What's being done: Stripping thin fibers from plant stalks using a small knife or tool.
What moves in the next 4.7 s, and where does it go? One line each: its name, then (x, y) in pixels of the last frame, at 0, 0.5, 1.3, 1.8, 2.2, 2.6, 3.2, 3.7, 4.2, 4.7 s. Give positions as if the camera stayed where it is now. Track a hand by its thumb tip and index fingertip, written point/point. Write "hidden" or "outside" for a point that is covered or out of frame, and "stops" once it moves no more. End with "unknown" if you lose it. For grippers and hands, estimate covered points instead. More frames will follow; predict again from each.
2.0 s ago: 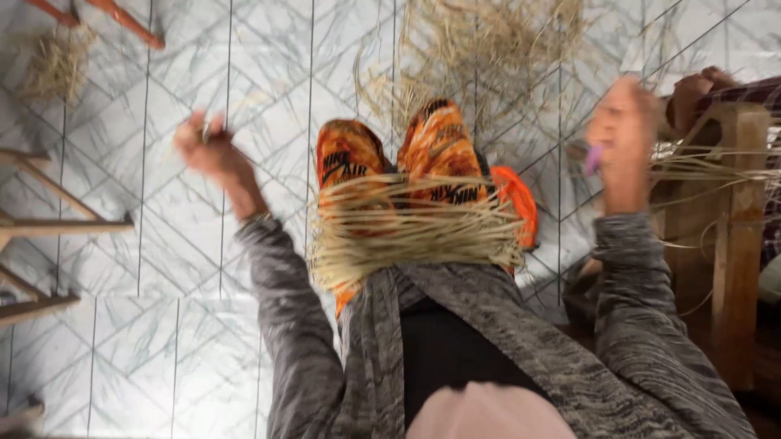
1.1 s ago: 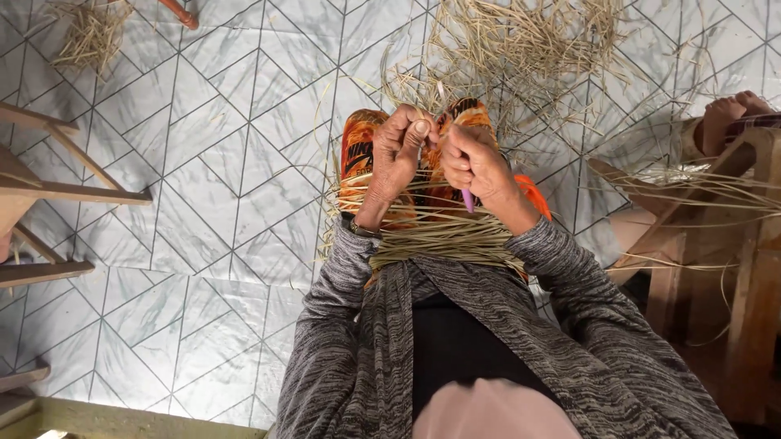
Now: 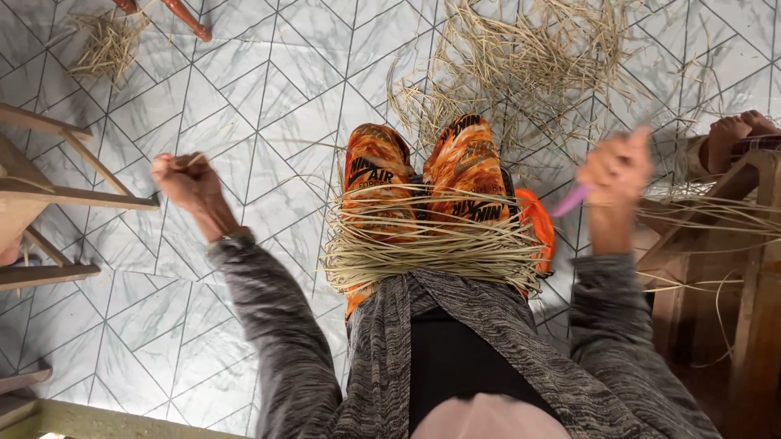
small knife with purple handle: (593, 180) (499, 182) (610, 108) (501, 149) (470, 164) (480, 172) (483, 175) (481, 170) (481, 173) (493, 186)
thin pale plant strip: hidden hidden (519, 127) (474, 153) (476, 154) (450, 158) (448, 161) hidden hidden hidden
thin pale plant strip: hidden hidden hidden hidden hidden hidden hidden hidden (381, 177) (487, 94)
left hand: (170, 156)/(170, 169) (374, 74)/(396, 58) (432, 164)/(435, 168) (457, 163)/(458, 166) (456, 159)/(450, 175) (425, 161)/(418, 175) (421, 169)/(423, 163) (415, 184)/(416, 186) (430, 197)/(428, 202) (471, 141)/(460, 129)
right hand: (638, 138)/(625, 164) (506, 165)/(502, 180) (619, 86)/(601, 112) (497, 138)/(492, 159) (467, 158)/(465, 175) (477, 143)/(481, 167) (478, 143)/(482, 164) (474, 143)/(479, 165) (470, 150)/(478, 170) (486, 172)/(494, 190)

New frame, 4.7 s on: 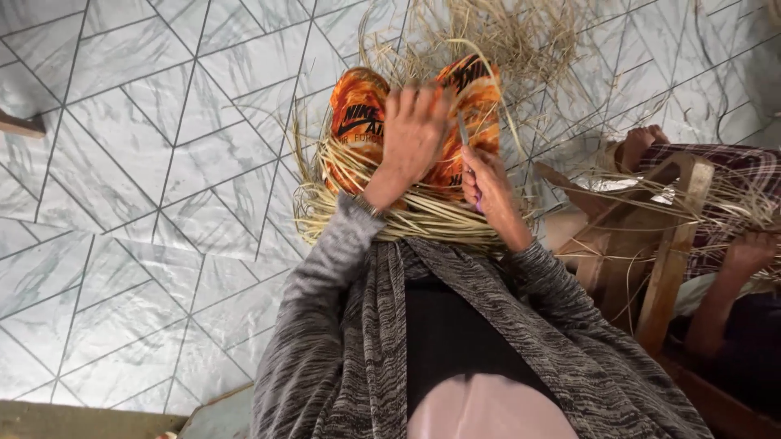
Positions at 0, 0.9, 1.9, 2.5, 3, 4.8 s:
small knife with purple handle: (470, 162) (504, 170) (709, 155) hidden hidden (509, 86)
thin pale plant strip: (486, 63) (493, 120) (630, 142) (453, 47) hidden (380, 84)
bundle of dried plant strips: (415, 216) (415, 216) (393, 212) (373, 200) (367, 232) (367, 232)
left hand: (459, 111)/(452, 95) (458, 107)/(463, 108) (473, 255)/(470, 236) (475, 252)/(465, 235) (454, 193)/(458, 180) (203, 104)/(206, 116)
right hand: (465, 147)/(470, 167) (508, 165)/(504, 181) (572, 18)/(539, 28) (403, 159)/(418, 74) unknown

